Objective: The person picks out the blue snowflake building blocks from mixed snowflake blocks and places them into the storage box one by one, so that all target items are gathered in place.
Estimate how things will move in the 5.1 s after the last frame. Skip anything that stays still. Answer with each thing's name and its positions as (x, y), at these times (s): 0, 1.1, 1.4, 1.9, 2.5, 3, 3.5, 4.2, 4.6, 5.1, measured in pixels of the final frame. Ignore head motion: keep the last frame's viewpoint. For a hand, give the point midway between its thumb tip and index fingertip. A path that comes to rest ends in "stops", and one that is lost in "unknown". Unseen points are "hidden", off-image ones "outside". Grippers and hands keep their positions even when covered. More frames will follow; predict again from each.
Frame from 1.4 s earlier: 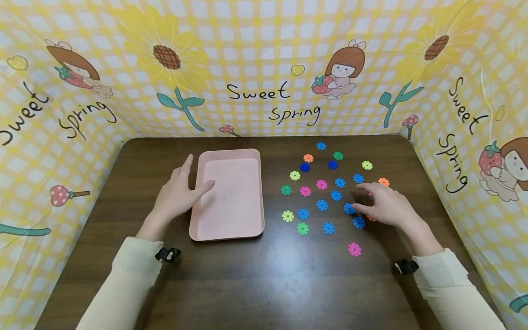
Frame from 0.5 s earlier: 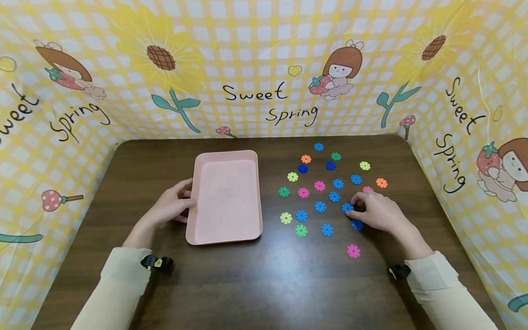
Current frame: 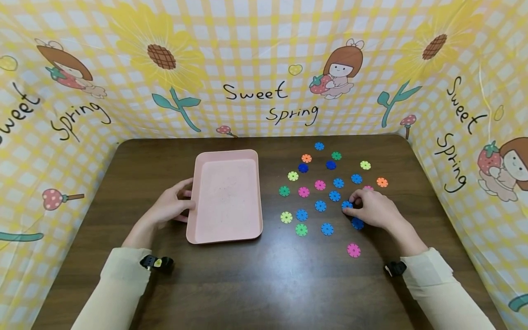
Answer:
blue snowflake block: (347, 207) (340, 201) (322, 198) (280, 199) (237, 212) (226, 220) stops
right hand: (337, 206) (333, 199) (315, 195) (272, 198) (230, 210) (219, 217) (218, 216) (236, 208) (268, 204) (288, 214)

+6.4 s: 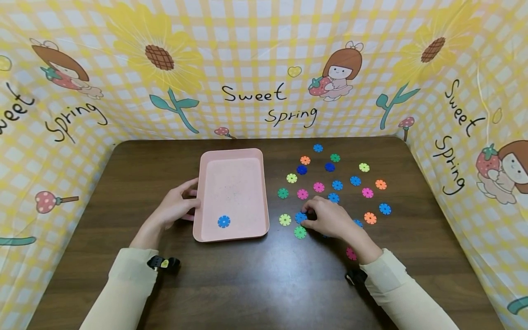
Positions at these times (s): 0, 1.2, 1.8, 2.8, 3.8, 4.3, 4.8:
blue snowflake block: (301, 218) (294, 216) (267, 204) (224, 206) stops
right hand: (293, 218) (288, 214) (262, 202) (219, 204) (225, 201) (258, 196) (294, 198)

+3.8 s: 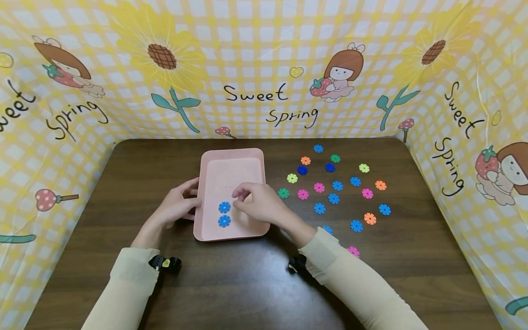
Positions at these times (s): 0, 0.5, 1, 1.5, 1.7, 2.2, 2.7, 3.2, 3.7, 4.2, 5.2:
blue snowflake block: (319, 208) (319, 208) (319, 208) (319, 208) (319, 208) (320, 208) (318, 208) (305, 201) (274, 190) (241, 191) (225, 194)
right hand: (226, 200) (259, 196) (294, 198) (308, 203) (309, 207) (310, 208) (310, 205) (296, 198) (267, 189) (235, 190) (219, 190)

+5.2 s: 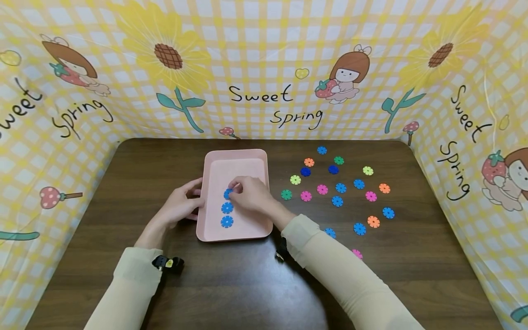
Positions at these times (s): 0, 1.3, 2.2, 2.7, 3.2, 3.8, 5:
blue snowflake block: (337, 201) (337, 201) (337, 201) (337, 201) (339, 201) (338, 201) (281, 180)
right hand: (222, 191) (298, 186) (328, 199) (328, 201) (329, 200) (329, 200) (273, 179)

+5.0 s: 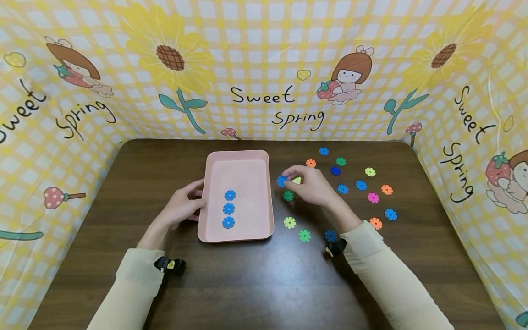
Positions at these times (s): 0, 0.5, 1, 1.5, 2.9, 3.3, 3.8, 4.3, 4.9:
blue snowflake block: (282, 182) (248, 181) (234, 181) stops
right hand: (274, 180) (241, 179) (226, 178) (223, 180) (282, 153) (302, 149) (314, 147) (314, 149) (314, 152)

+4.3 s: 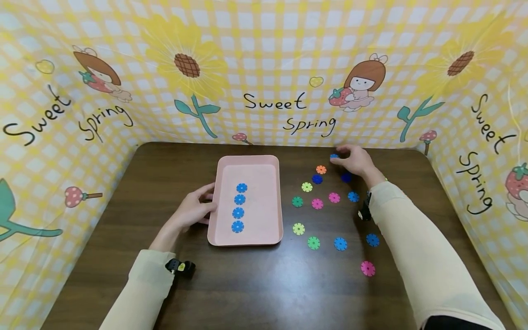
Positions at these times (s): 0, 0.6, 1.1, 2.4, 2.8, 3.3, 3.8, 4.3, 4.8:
blue snowflake block: (334, 157) (334, 158) (332, 157) (276, 162) (257, 167) (244, 173) stops
right hand: (324, 154) (324, 158) (323, 157) (267, 162) (249, 165) (236, 172) (237, 173) (264, 161) (311, 169)

